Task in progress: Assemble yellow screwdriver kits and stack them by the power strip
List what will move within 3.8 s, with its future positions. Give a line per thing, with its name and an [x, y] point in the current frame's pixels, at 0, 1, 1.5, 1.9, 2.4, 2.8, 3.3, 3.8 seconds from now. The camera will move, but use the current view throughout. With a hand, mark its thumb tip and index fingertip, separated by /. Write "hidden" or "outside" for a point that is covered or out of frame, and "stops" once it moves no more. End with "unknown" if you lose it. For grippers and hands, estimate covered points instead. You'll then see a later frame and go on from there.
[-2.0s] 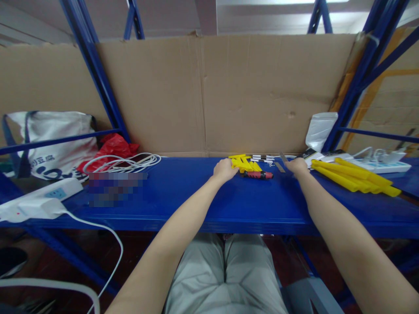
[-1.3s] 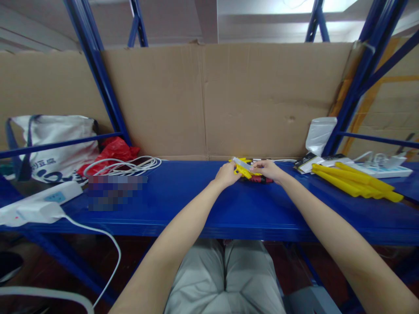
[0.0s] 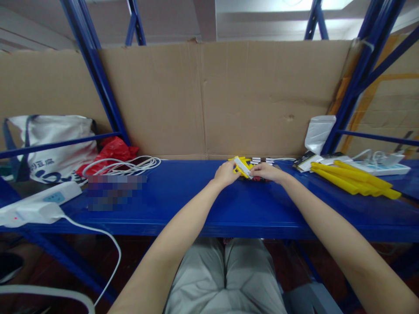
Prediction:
silver metal blade: [243, 167] [244, 163] stops
left hand: [239, 173]/[237, 165] [240, 171]/[239, 165] [239, 169]/[240, 159] [240, 170]/[245, 162] stops
right hand: [250, 175]/[250, 178] [248, 171]/[249, 174] [247, 168]/[249, 171] [246, 167]/[249, 170] [246, 166]/[250, 168] [247, 168]/[253, 169] [247, 169]/[253, 170] [248, 167]/[250, 168]

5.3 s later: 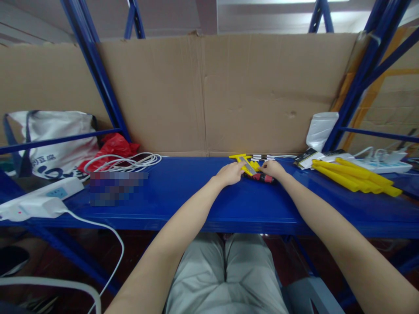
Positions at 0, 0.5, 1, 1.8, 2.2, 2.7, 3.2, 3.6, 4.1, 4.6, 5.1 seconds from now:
yellow plastic cover plate: [255, 166] [256, 166] [265, 160] [263, 157] [256, 160] [256, 160] [253, 161] [249, 163] stops
right hand: [259, 168]/[260, 171] [263, 169]/[264, 171] [270, 157]/[269, 159] [262, 159]/[261, 157] [257, 160]/[254, 159] [256, 159]/[255, 159] [252, 160]/[253, 161] [246, 162]/[247, 164] [247, 163]/[249, 164] [248, 160]/[252, 160] [250, 164]/[254, 165]

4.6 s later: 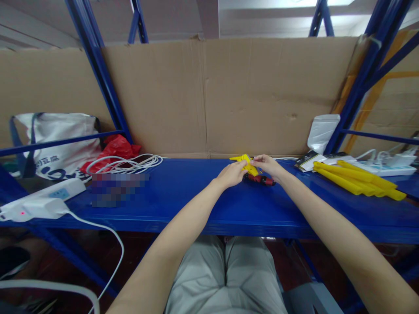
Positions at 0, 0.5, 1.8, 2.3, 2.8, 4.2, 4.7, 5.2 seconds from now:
yellow T-shaped scraper handle: [247, 169] [247, 169] [247, 168] [248, 169] [251, 174] [254, 178] stops
yellow plastic cover plate: [250, 165] [249, 164] [249, 163] [251, 165] [255, 171] [258, 176] stops
small screw: hidden hidden hidden hidden hidden [271, 171] [255, 168] [255, 168]
left hand: [245, 171]/[248, 167] [245, 171]/[247, 167] [245, 170]/[250, 161] [245, 172]/[251, 162] [247, 176]/[255, 169] [251, 181]/[258, 174] stops
right hand: [249, 162]/[253, 162] [251, 166]/[255, 167] [249, 165]/[251, 167] [259, 160]/[259, 162] unknown

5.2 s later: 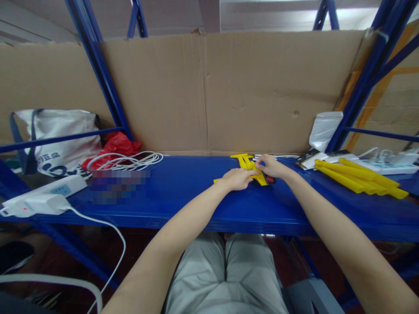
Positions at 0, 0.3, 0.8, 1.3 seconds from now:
yellow T-shaped scraper handle: [255, 176] [255, 176] [251, 169] [250, 168]
yellow plastic cover plate: [259, 175] [260, 175] [256, 165] [255, 165]
left hand: [252, 179]/[260, 172] [252, 179]/[259, 171] [248, 171]/[252, 163] [246, 173]/[250, 159]

